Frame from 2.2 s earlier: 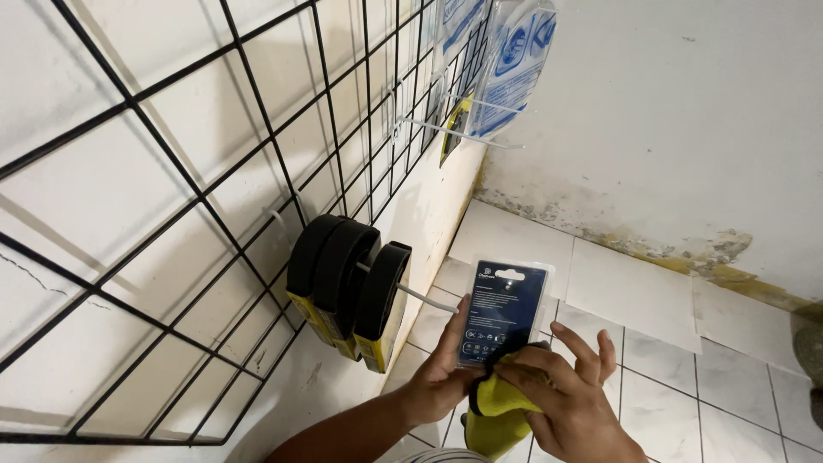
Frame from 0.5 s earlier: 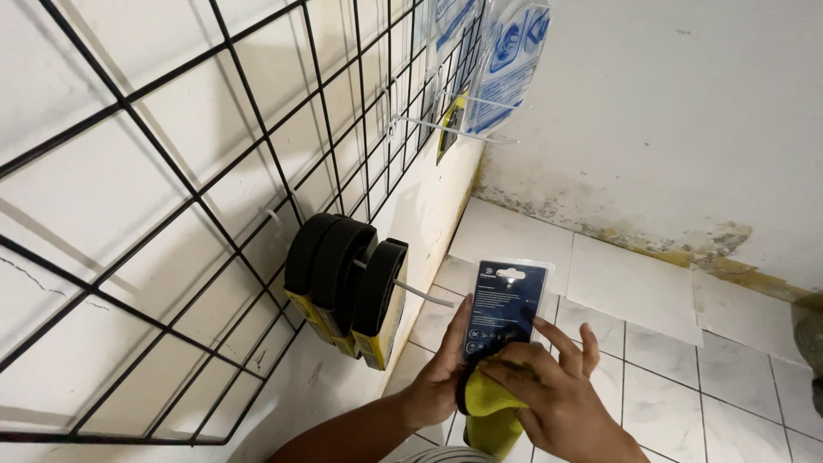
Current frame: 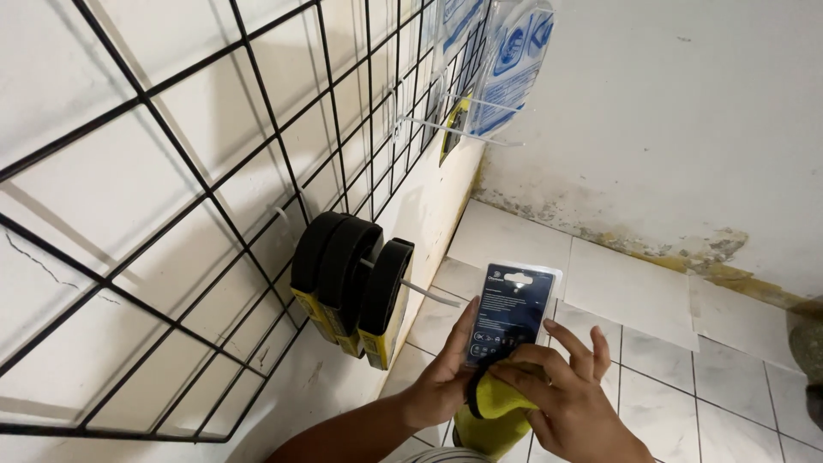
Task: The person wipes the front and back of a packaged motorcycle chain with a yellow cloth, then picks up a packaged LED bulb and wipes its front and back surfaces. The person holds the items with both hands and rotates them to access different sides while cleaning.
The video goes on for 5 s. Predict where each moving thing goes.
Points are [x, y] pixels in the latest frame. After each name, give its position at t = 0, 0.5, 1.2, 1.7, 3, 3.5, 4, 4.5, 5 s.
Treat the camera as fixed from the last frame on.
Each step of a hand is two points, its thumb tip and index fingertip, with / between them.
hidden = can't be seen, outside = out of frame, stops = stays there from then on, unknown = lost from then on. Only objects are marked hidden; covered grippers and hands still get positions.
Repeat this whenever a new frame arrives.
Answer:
blue LED bulb blister pack: [509, 320] [498, 308] [500, 313] [499, 310] [499, 303] [504, 312] stops
yellow and grey cloth: [495, 412] [512, 403] [478, 402] [495, 405] [517, 390] [528, 362] [537, 341] [519, 401] [531, 377]
left hand: [490, 379]/[480, 298] [479, 373]/[470, 288] [484, 379]/[471, 294] [473, 374]/[467, 292] [476, 370]/[469, 287] [482, 372]/[473, 291] [485, 378]/[478, 293] [474, 378]/[471, 290] [485, 375]/[477, 291]
right hand: [532, 405]/[498, 377] [548, 400]/[517, 369] [502, 399]/[469, 364] [541, 399]/[513, 375] [551, 371]/[523, 350] [565, 328]/[539, 307] [562, 323]/[544, 297] [551, 385]/[522, 364] [569, 347]/[537, 325]

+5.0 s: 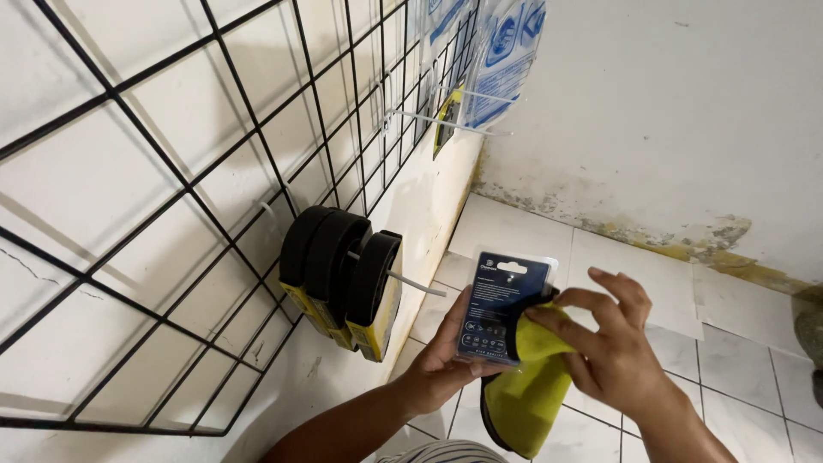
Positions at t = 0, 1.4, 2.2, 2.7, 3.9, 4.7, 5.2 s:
yellow and grey cloth: [529, 370] [531, 366] [539, 329] [525, 359] [531, 331] [531, 329] [530, 319]
left hand: [483, 370]/[474, 285] [482, 369]/[474, 282] [484, 370]/[477, 286] [480, 370]/[474, 285] [483, 372]/[480, 288] [484, 371]/[485, 294] [500, 371]/[494, 304]
right hand: [567, 339]/[535, 318] [567, 342]/[532, 316] [565, 310]/[543, 282] [552, 336]/[531, 310] [554, 334]/[533, 293] [553, 342]/[540, 297] [542, 349]/[539, 302]

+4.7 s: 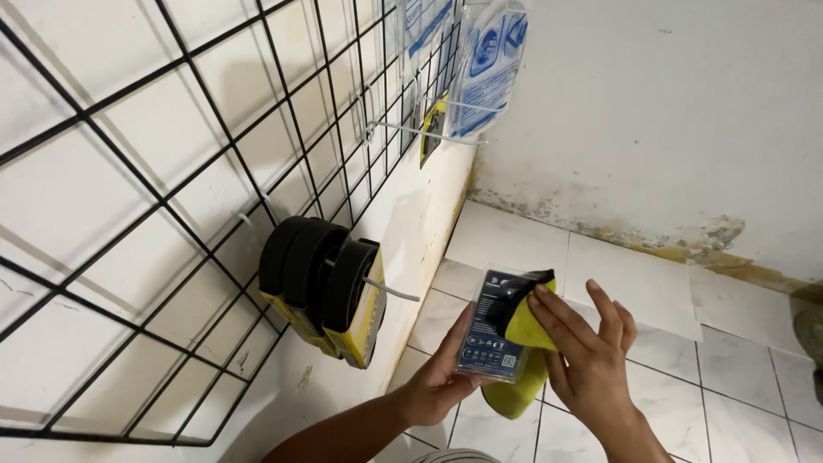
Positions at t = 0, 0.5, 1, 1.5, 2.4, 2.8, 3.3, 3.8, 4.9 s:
blue LED bulb blister pack: [499, 325] [506, 327] [508, 312] [514, 311] [514, 305] [504, 299] [498, 303] [498, 297] [502, 305]
yellow and grey cloth: [525, 334] [524, 324] [504, 355] [506, 336] [514, 330] [508, 320] [488, 299] [484, 299] [520, 333]
left hand: [479, 379]/[476, 301] [495, 379]/[486, 311] [492, 368]/[482, 296] [503, 361]/[486, 292] [498, 359]/[494, 291] [486, 353]/[486, 279] [480, 347]/[476, 279] [481, 322]/[476, 284] [490, 355]/[484, 283]
right hand: [548, 346]/[532, 302] [538, 354]/[532, 307] [513, 345]/[514, 298] [506, 346]/[506, 301] [519, 318]/[516, 273] [511, 316]/[507, 269] [494, 320]/[492, 275] [486, 319]/[486, 278] [530, 322]/[522, 278]

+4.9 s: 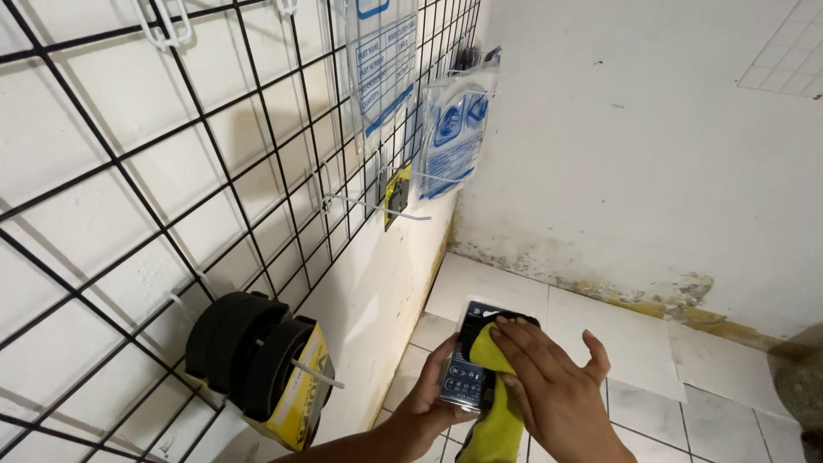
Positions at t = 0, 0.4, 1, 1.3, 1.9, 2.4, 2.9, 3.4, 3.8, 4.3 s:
blue LED bulb blister pack: [480, 359] [481, 362] [484, 370] [490, 379] [490, 377] [491, 354] [495, 363] [489, 345] stops
yellow and grey cloth: [496, 388] [492, 393] [498, 400] [482, 400] [473, 405] [464, 418] [474, 417] [458, 442] [452, 453] [464, 455]
left hand: [468, 413]/[463, 337] [467, 415]/[462, 343] [473, 428]/[469, 350] [472, 439]/[477, 367] [455, 433]/[473, 365] [470, 426]/[468, 359] [461, 432]/[475, 355] [479, 426]/[462, 337] [478, 425]/[460, 336] [471, 430]/[456, 333]
right hand: [507, 377]/[496, 331] [504, 383]/[494, 339] [511, 396]/[498, 354] [488, 394]/[478, 367] [478, 390]/[475, 374] [464, 413]/[455, 393] [487, 377]/[474, 363] [469, 431]/[454, 416] [472, 437]/[459, 425] [485, 434]/[468, 421]

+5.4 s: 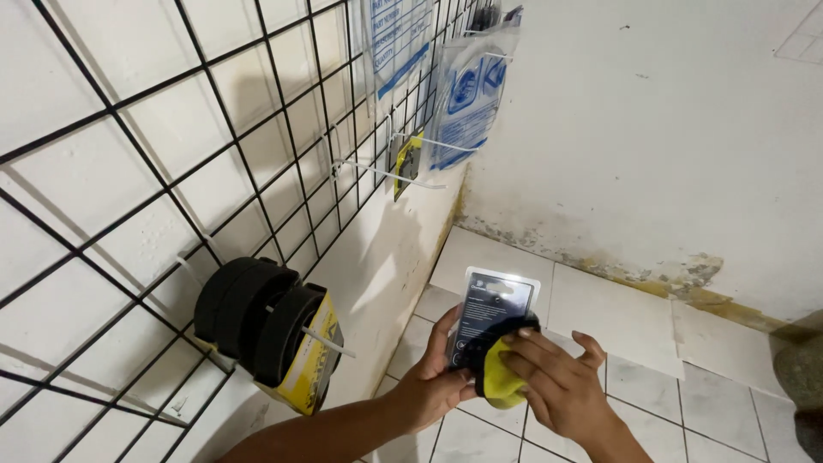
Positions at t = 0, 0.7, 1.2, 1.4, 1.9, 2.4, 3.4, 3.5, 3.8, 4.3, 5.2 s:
blue LED bulb blister pack: [490, 323] [488, 327] [492, 357] [480, 335] [472, 325] [493, 334] [483, 333] [487, 336] [482, 346] [483, 342] [485, 349]
yellow and grey cloth: [502, 368] [525, 393] [509, 390] [515, 394] [485, 383] [513, 396] [489, 407] [498, 403] [509, 374] [490, 402] [498, 393]
left hand: [470, 385]/[464, 306] [449, 328]/[451, 297] [468, 355]/[470, 318] [458, 335]/[455, 300] [451, 324]/[447, 291] [461, 335]/[455, 290] [464, 355]/[469, 297] [465, 357]/[471, 297] [463, 360]/[470, 302] [461, 356]/[465, 299] [468, 362]/[477, 301]
right hand: [519, 376]/[506, 351] [536, 345]/[537, 320] [543, 338]/[536, 324] [520, 355]/[520, 325] [504, 340]/[494, 319] [532, 336]/[520, 337] [496, 367]/[490, 364] [499, 364]/[496, 359] [517, 341]/[518, 338] [503, 357]/[506, 351] [525, 336]/[526, 335]

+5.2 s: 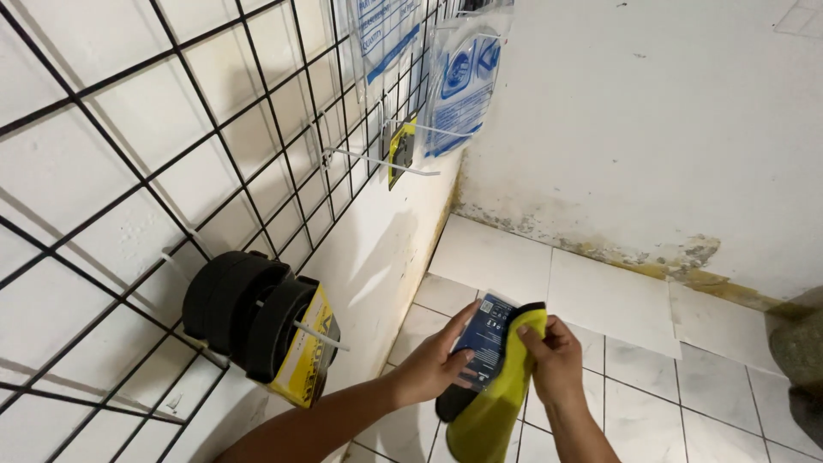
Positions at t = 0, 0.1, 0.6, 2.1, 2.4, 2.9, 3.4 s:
blue LED bulb blister pack: [486, 345] [485, 347] [494, 311] [468, 320] [468, 317] [478, 344] [481, 306]
yellow and grey cloth: [499, 388] [507, 382] [497, 378] [490, 394] [487, 386] [503, 388] [465, 391]
left hand: [470, 358]/[477, 297] [469, 359]/[480, 299] [464, 335]/[448, 282] [448, 321]/[442, 289] [447, 320]/[439, 290] [459, 339]/[465, 308] [460, 339]/[446, 278]
right hand: [526, 330]/[527, 330] [528, 327]/[528, 321] [531, 342]/[529, 332] [503, 366]/[506, 355] [512, 362]/[513, 344] [523, 347]/[522, 336] [497, 354]/[496, 346]

